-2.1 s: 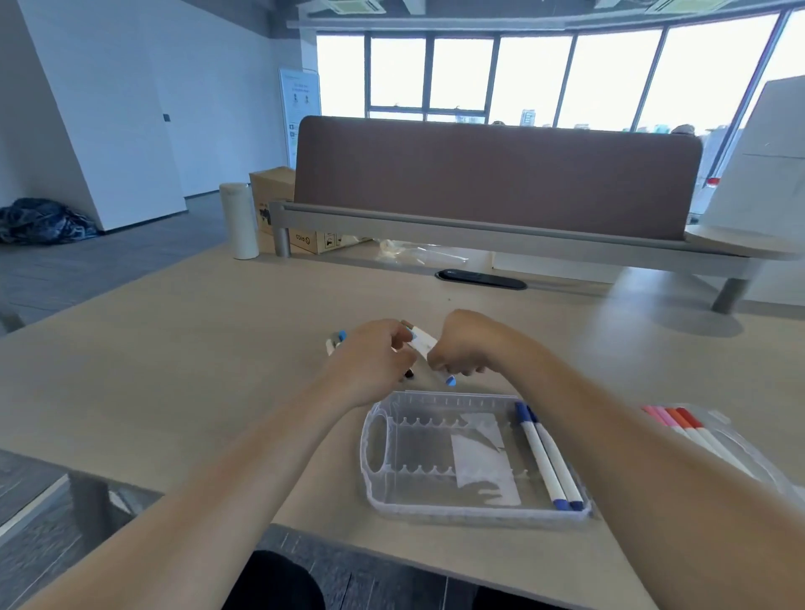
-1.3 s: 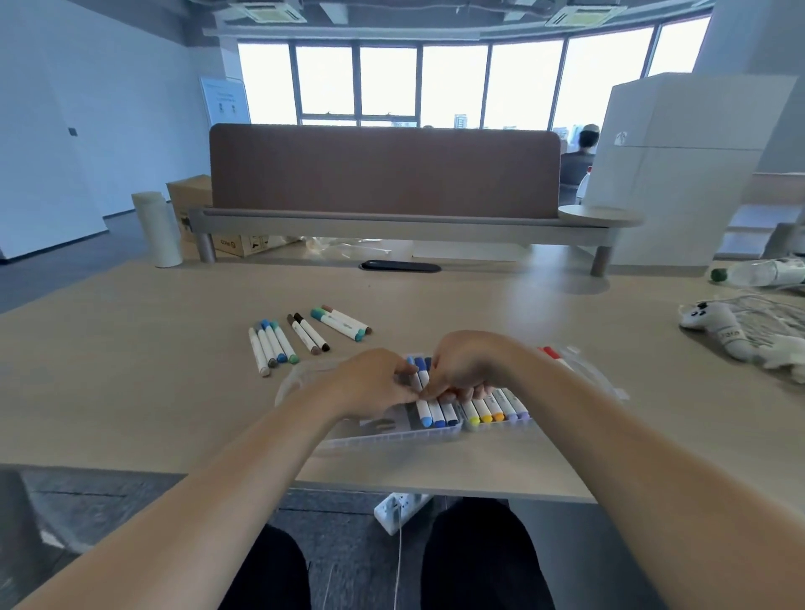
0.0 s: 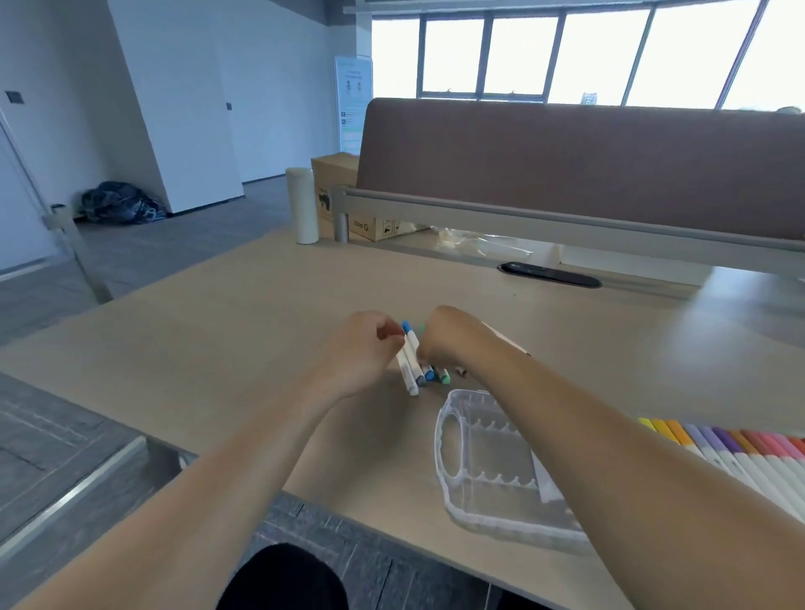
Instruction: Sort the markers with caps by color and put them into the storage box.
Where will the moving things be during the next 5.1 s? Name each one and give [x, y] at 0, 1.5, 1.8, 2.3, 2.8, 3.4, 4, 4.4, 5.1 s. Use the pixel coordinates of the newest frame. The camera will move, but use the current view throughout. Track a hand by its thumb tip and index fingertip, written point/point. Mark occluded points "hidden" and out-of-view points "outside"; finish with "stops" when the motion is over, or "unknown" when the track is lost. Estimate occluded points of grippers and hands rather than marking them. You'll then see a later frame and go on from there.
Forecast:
blue capped marker: [419, 352] [610, 475] [605, 474] [599, 477] stops
dark teal capped marker: [513, 357] [513, 357] [513, 357] [513, 357] [487, 341] [574, 421] [606, 485] [601, 481] [589, 476]
left hand: [396, 332]/[402, 337] [646, 502]/[606, 468] [635, 508]/[610, 453] [508, 352]/[510, 366] [454, 324]/[470, 331] [546, 404]/[533, 359] [632, 513]/[606, 426] [632, 515]/[601, 449] [631, 511]/[590, 442]
right hand: [432, 352]/[434, 352] [626, 477]/[668, 499] [623, 478]/[666, 494] [535, 371]/[544, 369] [505, 347]/[507, 347] [569, 420]/[588, 437] [598, 475]/[618, 486] [588, 469]/[614, 478] [587, 468]/[622, 479]

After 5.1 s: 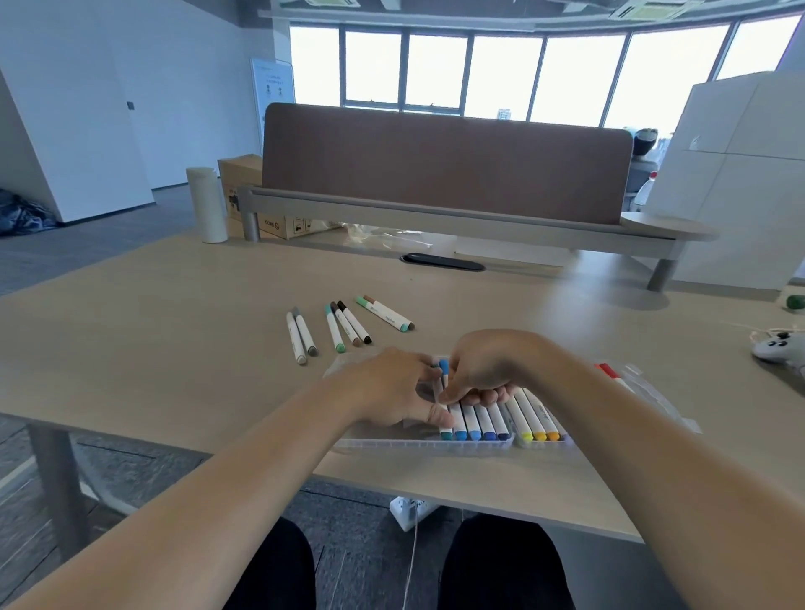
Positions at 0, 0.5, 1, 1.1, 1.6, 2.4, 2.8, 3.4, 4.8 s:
green capped marker: [381, 314] [381, 314] [381, 314] [381, 314] [381, 314] [383, 324] [422, 368] [429, 399] [430, 407]
light green capped marker: [335, 328] [335, 328] [335, 328] [335, 328] [335, 328] [335, 328] [335, 328] [335, 328] [371, 334]
left hand: [462, 418]/[447, 380] [458, 419]/[448, 377] [450, 386]/[434, 354] [429, 352]/[417, 337] [351, 294]/[358, 298] [344, 296]/[354, 302] [410, 360]/[414, 328] [444, 423]/[429, 394] [350, 321]/[347, 309]
right hand: [442, 398]/[465, 402] [443, 397]/[464, 402] [441, 386]/[460, 399] [432, 363]/[452, 371] [391, 312]/[396, 308] [385, 319]/[389, 316] [417, 365]/[437, 370] [424, 400]/[447, 407] [365, 337]/[378, 344]

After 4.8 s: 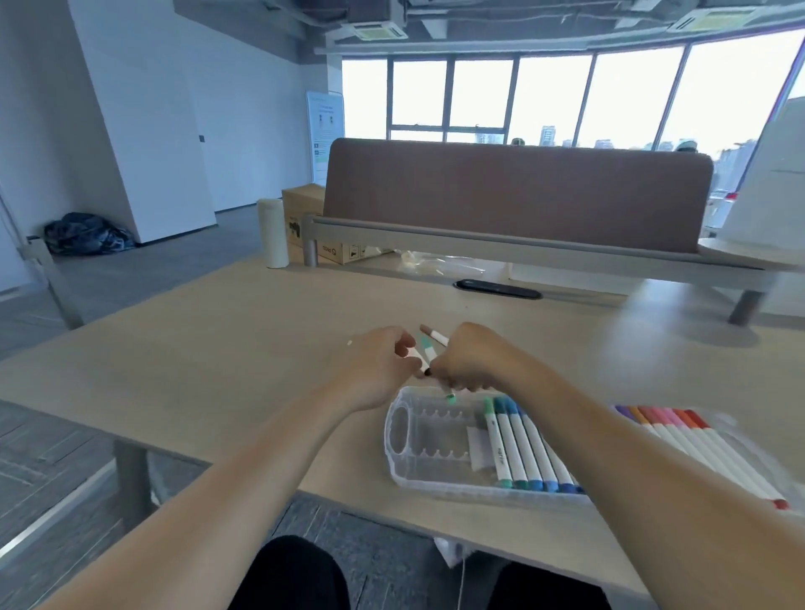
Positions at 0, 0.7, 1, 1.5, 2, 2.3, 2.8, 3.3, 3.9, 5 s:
light green capped marker: [439, 371] [490, 443] [490, 442] [490, 441] [485, 441] [484, 440] [486, 448] stops
brown capped marker: [439, 337] [439, 337] [439, 337] [439, 337] [439, 337] [439, 337] [439, 337] [439, 337] [443, 346] [471, 436]
left hand: [418, 356]/[413, 343] [509, 463]/[483, 427] [506, 471]/[492, 419] [508, 474]/[493, 418] [508, 483]/[487, 437] [510, 477]/[490, 434] [439, 357]/[438, 369] [381, 328]/[391, 339] [414, 332]/[413, 344] [485, 469]/[475, 416]
right hand: [432, 373]/[445, 380] [489, 442]/[511, 455] [481, 436]/[517, 447] [481, 437]/[519, 445] [480, 432]/[512, 449] [485, 435]/[517, 446] [478, 391]/[494, 404] [437, 342]/[434, 343] [460, 348]/[463, 346] [477, 439]/[505, 447]

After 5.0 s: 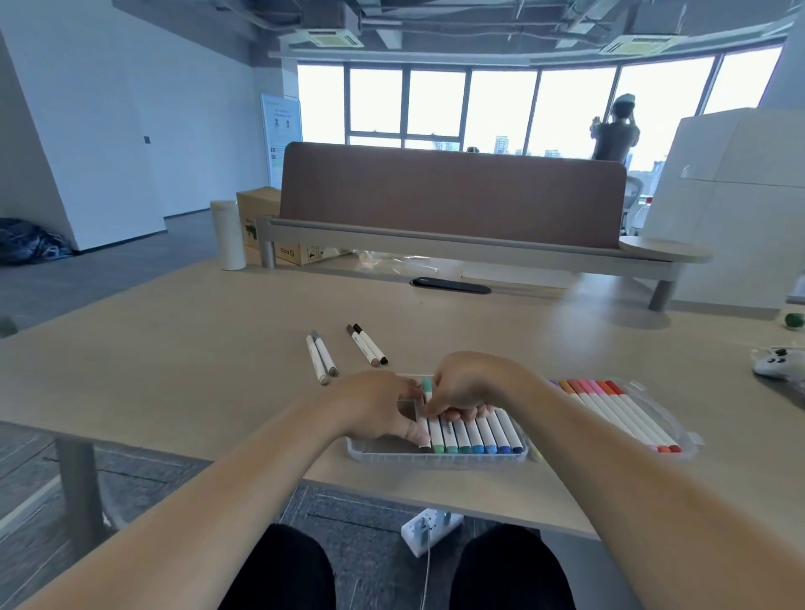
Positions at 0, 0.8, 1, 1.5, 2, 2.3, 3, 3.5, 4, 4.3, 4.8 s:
brown capped marker: [362, 346] [362, 346] [352, 337] [403, 375] [409, 418] [411, 418] [408, 424] stops
grey capped marker: [324, 353] [324, 353] [324, 353] [324, 353] [324, 353] [324, 353] [324, 353] [324, 346] [384, 379] [395, 418] [398, 416]
left hand: [431, 438]/[425, 395] [335, 331]/[339, 342] [328, 331]/[330, 341] [402, 393]/[406, 372] [402, 425]/[404, 428] [419, 434]/[419, 414] [327, 343]/[337, 336] [293, 337]/[301, 336] [372, 376]/[375, 353] [399, 417]/[393, 412] [405, 439]/[401, 405]
right hand: [425, 414]/[449, 417] [373, 349]/[374, 344] [372, 351]/[367, 344] [408, 377]/[418, 386] [413, 419]/[436, 424] [412, 418]/[430, 421] [359, 365]/[378, 362] [337, 362]/[338, 356] [393, 378]/[403, 385] [401, 414]/[420, 415] [394, 414]/[414, 417]

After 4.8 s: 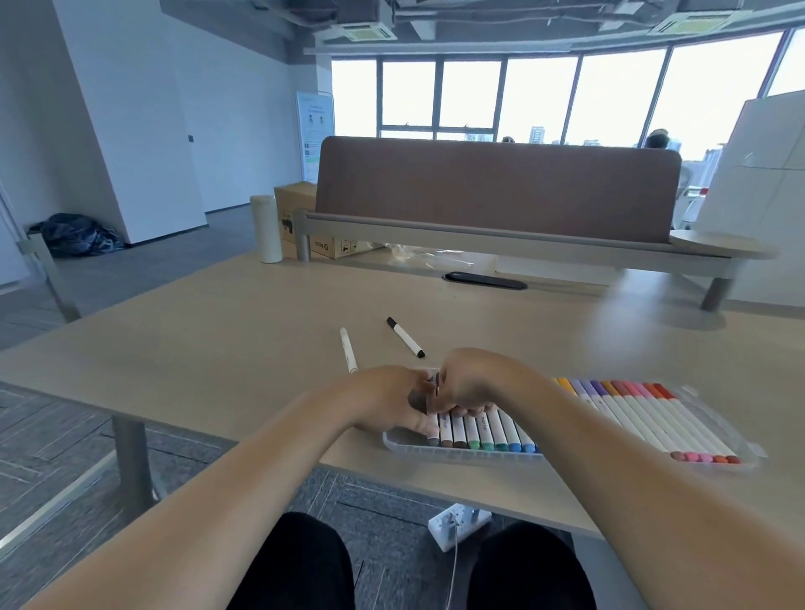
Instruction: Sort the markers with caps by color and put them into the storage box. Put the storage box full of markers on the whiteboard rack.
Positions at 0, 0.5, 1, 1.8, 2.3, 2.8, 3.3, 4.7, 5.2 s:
white capped marker: [348, 351] [348, 351] [336, 343] [429, 407] [421, 408] stops
black capped marker: [405, 337] [405, 337] [405, 337] [405, 337] [405, 337] [405, 337] [409, 339] [408, 408] [418, 394]
left hand: [440, 433]/[435, 399] [362, 343]/[366, 337] [315, 337]/[325, 330] [431, 419]/[427, 392] [433, 432]/[435, 397] [433, 426]/[430, 397] [395, 330]/[399, 333] [411, 432]/[406, 401] [560, 388]/[541, 396]
right hand: [429, 408]/[449, 412] [392, 362]/[412, 364] [351, 354]/[355, 353] [424, 402]/[443, 411] [417, 401]/[435, 410] [417, 402]/[441, 408] [400, 343]/[419, 342] [384, 402]/[428, 410] [559, 388]/[586, 407]

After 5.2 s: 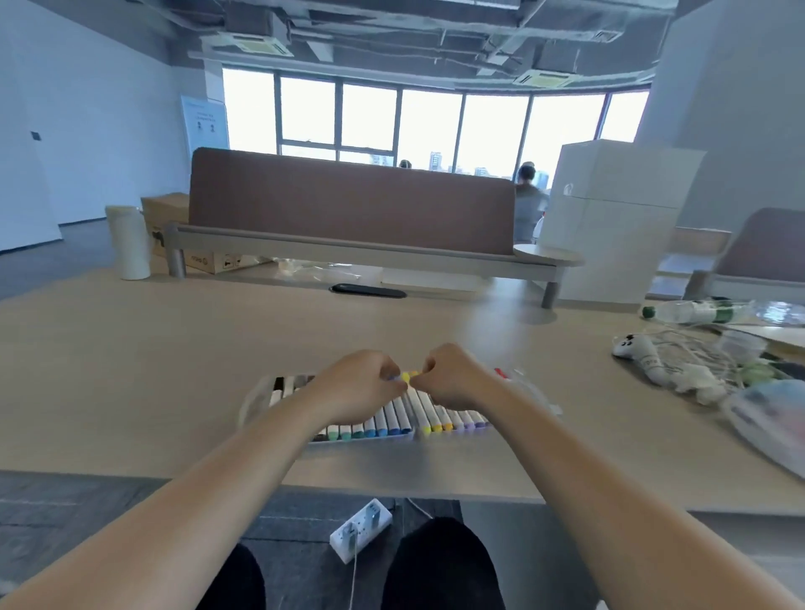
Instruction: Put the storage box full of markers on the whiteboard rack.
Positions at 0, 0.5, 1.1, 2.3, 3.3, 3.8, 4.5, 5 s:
clear plastic marker storage box: [405, 407] [393, 405] [406, 392] [325, 405] [255, 330] [256, 327] [191, 340] outside
left hand: [405, 376]/[395, 386] [527, 406]/[520, 406] [498, 322]/[484, 312] [202, 412]/[211, 410] [215, 260]/[219, 256] [213, 253]/[220, 229] [125, 252]/[113, 247] outside
right hand: [411, 378]/[431, 391] [539, 381]/[549, 392] [494, 284]/[497, 301] [211, 455]/[235, 418] [272, 258]/[281, 250] [290, 250]/[285, 255] [200, 246]/[211, 250] outside

